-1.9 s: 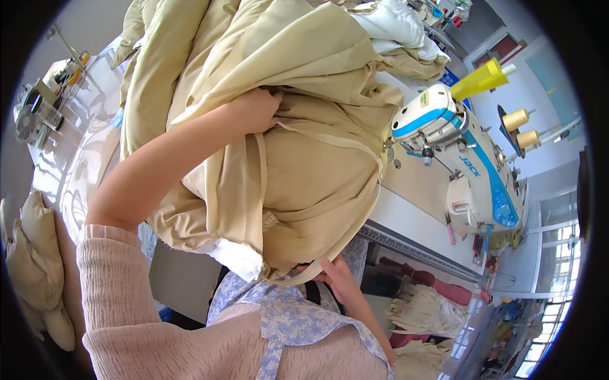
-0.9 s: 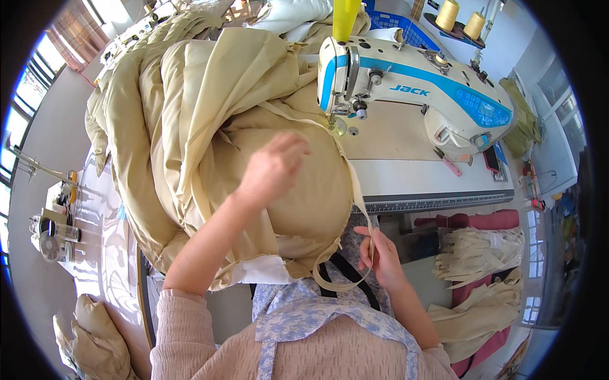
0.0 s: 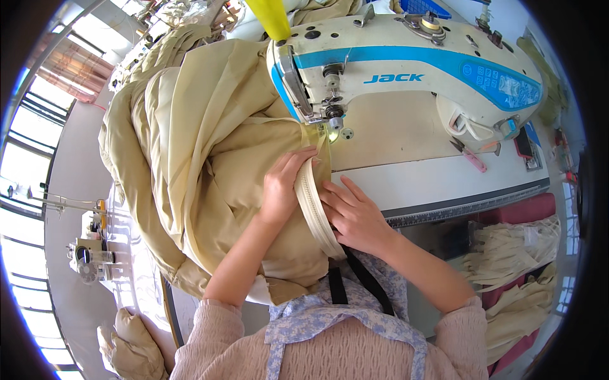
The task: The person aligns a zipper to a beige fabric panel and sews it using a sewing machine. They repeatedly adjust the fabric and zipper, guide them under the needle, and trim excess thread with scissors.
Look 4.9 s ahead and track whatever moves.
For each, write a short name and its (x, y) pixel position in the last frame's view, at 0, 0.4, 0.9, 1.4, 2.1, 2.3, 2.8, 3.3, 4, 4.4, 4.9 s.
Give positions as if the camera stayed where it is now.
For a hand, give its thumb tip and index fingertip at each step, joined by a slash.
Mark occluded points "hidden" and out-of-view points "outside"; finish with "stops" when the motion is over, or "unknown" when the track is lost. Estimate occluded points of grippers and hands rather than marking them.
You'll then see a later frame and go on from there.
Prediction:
cream zipper: (312, 204) (314, 198) (324, 194) (329, 194) (349, 175) (341, 173) (340, 168) (339, 177) (312, 206) (309, 199) (322, 204)
left hand: (311, 163)/(312, 151) (318, 167)/(318, 157) (326, 167)/(324, 158) (320, 165)/(320, 152) (324, 158)/(316, 157) (322, 158)/(316, 155) (321, 151)/(314, 148) (308, 122)/(303, 112) (305, 186)/(311, 160) (311, 174)/(315, 153) (319, 189)/(323, 176)
right hand: (329, 223)/(317, 202) (334, 219)/(331, 212) (339, 218)/(332, 210) (336, 193)/(337, 176) (340, 167)/(335, 153) (339, 180)/(337, 157) (340, 187)/(336, 159) (336, 196)/(339, 168) (334, 228)/(322, 211) (335, 235)/(327, 228) (334, 245)/(334, 240)

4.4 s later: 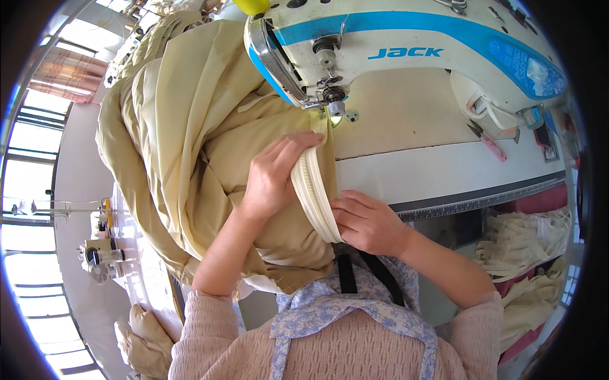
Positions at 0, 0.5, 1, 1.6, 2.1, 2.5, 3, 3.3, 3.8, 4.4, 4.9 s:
beige padded jacket: (214, 152) (212, 152) (214, 152) (208, 148) (211, 146) (213, 148) (208, 160) (215, 172) (216, 159) (199, 169) (206, 148)
cream zipper: (312, 190) (326, 194) (332, 187) (326, 176) (330, 180) (332, 174) (330, 170) (337, 200) (331, 199) (317, 211) (314, 185)
left hand: (311, 164)/(315, 141) (322, 179)/(326, 165) (326, 172)/(329, 163) (320, 153)/(327, 136) (324, 167)/(327, 155) (321, 162)/(327, 151) (298, 134)/(294, 121) (236, 199)/(217, 191) (206, 143)/(199, 135) (310, 187)/(320, 154) (309, 177)/(314, 152)
right hand: (341, 229)/(332, 222) (341, 239)/(340, 235) (340, 236)/(334, 228) (337, 217)/(328, 206) (343, 231)/(329, 223) (342, 221)/(327, 214) (338, 228)/(328, 219) (322, 308)/(318, 283) (315, 284)/(315, 276) (334, 277)/(315, 266) (339, 228)/(330, 215)

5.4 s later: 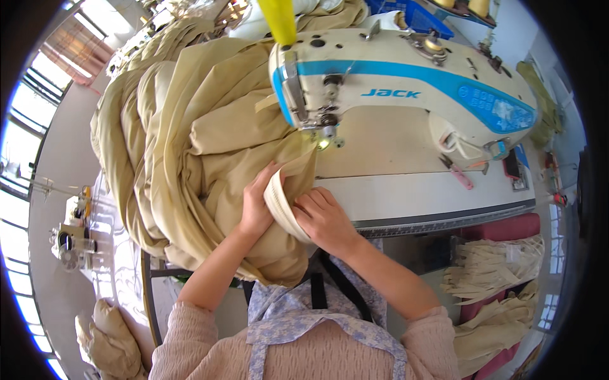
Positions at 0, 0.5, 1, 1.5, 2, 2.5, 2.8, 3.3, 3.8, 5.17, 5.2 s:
beige padded jacket: (207, 161) (205, 158) (206, 161) (205, 162) (207, 151) (207, 150) (205, 148) (206, 160) stops
cream zipper: (280, 201) (315, 205) (321, 211) (328, 203) (317, 202) (316, 203) (317, 198) (323, 213) (316, 198) (304, 201) (309, 201)
left hand: (279, 183)/(278, 165) (306, 199)/(314, 183) (306, 199)/(311, 190) (310, 179)/(309, 172) (303, 184)/(311, 172) (308, 180)/(313, 172) (307, 167)/(310, 160) (258, 138)/(246, 119) (216, 138)/(216, 130) (293, 188)/(304, 163) (294, 186)/(306, 163)
right hand: (301, 222)/(296, 212) (315, 251)/(305, 243) (319, 255)/(304, 245) (318, 230)/(301, 221) (318, 245)/(309, 237) (315, 243)/(300, 237) (312, 231)/(299, 223) (306, 286)/(286, 267) (274, 301)/(270, 295) (331, 236)/(312, 219) (327, 235)/(308, 219)

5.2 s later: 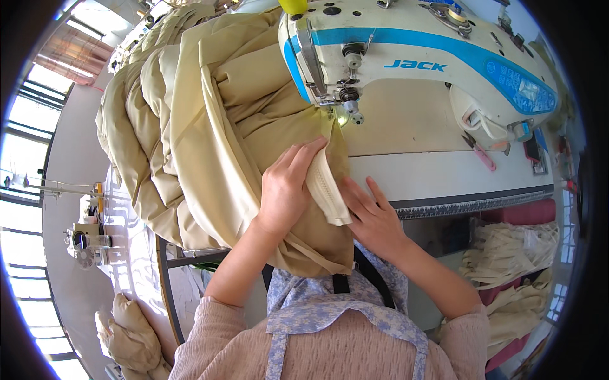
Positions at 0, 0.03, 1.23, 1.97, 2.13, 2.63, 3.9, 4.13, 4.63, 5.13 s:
beige padded jacket: (221, 142) (221, 142) (227, 142) (222, 129) (225, 125) (221, 134) stops
cream zipper: (324, 182) (330, 182) (340, 186) (323, 169) (300, 142) (333, 163) (335, 154) (335, 152) (339, 148) (338, 148)
left hand: (312, 169)/(323, 142) (313, 167)/(325, 142) (328, 174)/(332, 164) (317, 168)/(326, 153) (325, 154)/(327, 142) (323, 158)/(330, 148) (322, 193)/(334, 178) (327, 191)/(334, 177) (330, 187)/(331, 169) (330, 172)/(330, 149)
right hand: (353, 218)/(333, 200) (348, 217)/(328, 201) (341, 221)/(331, 211) (339, 239)/(330, 231) (338, 238)/(330, 231) (337, 230)/(331, 222) (340, 237)/(332, 230) (342, 236)/(333, 230) (339, 237)/(331, 231) (339, 223)/(331, 217)

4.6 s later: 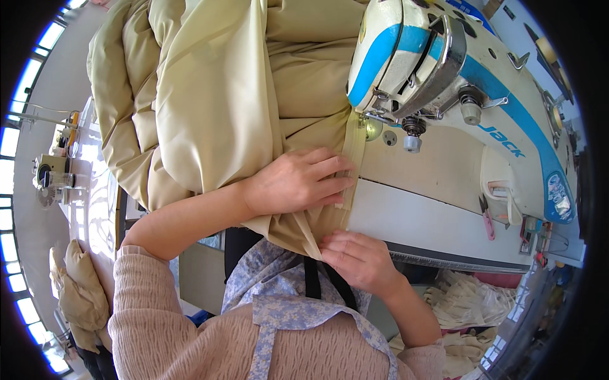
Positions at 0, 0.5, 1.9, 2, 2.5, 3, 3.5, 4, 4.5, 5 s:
beige padded jacket: (224, 104) (224, 100) (223, 78) (225, 73) (224, 61) (227, 58) (225, 57) (222, 55) (218, 55) (196, 81)
cream zipper: (354, 157) (352, 155) (356, 138) (357, 138) (358, 135) (357, 131) hidden hidden hidden (346, 75)
left hand: (333, 201)/(342, 182) (339, 184)/(350, 159) (343, 151)/(356, 140) (340, 145)/(354, 137) (335, 131)/(352, 130) (338, 127)/(350, 124) (341, 122)/(353, 117) (345, 121)/(356, 112) (344, 116)/(350, 113) (273, 59)/(269, 56)
right hand: (327, 259)/(321, 251) (332, 245)/(327, 237) (348, 195)/(343, 188) (349, 191)/(344, 184) (351, 183)/(347, 174) (352, 174)/(349, 166) (352, 168)/(348, 159) (354, 166)/(348, 157) (359, 164)/(351, 157) (243, 251)/(243, 243)

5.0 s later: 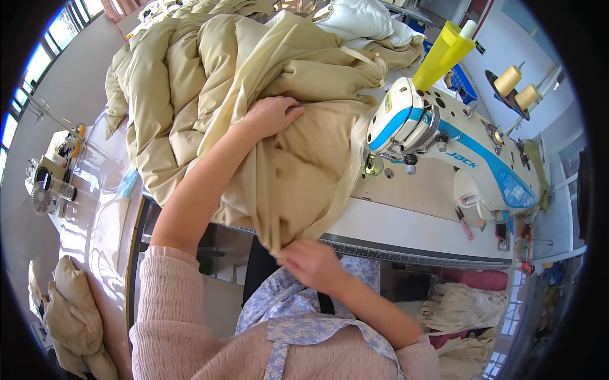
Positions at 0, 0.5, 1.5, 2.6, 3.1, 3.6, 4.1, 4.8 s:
beige padded jacket: (247, 119) (245, 143) (262, 143) (246, 173) (247, 177) (247, 180) (243, 174) (243, 180)
cream zipper: (362, 128) (357, 161) (343, 195) (345, 200) (346, 200) (346, 200) (343, 206) (351, 200)
thin marking pen: hidden hidden hidden (381, 228) (362, 224) (359, 225) (383, 233) (367, 216)
left hand: (303, 111)/(295, 108) (350, 144)/(348, 124) (328, 169)/(341, 157) (332, 237)/(344, 186) unknown
right hand: (281, 264)/(282, 256) (298, 279)/(274, 267) (477, 226)/(478, 219) (372, 225)/(361, 226) (341, 223)/(342, 226) (340, 224)/(341, 227) (382, 225)/(369, 231) (351, 214)/(346, 216)

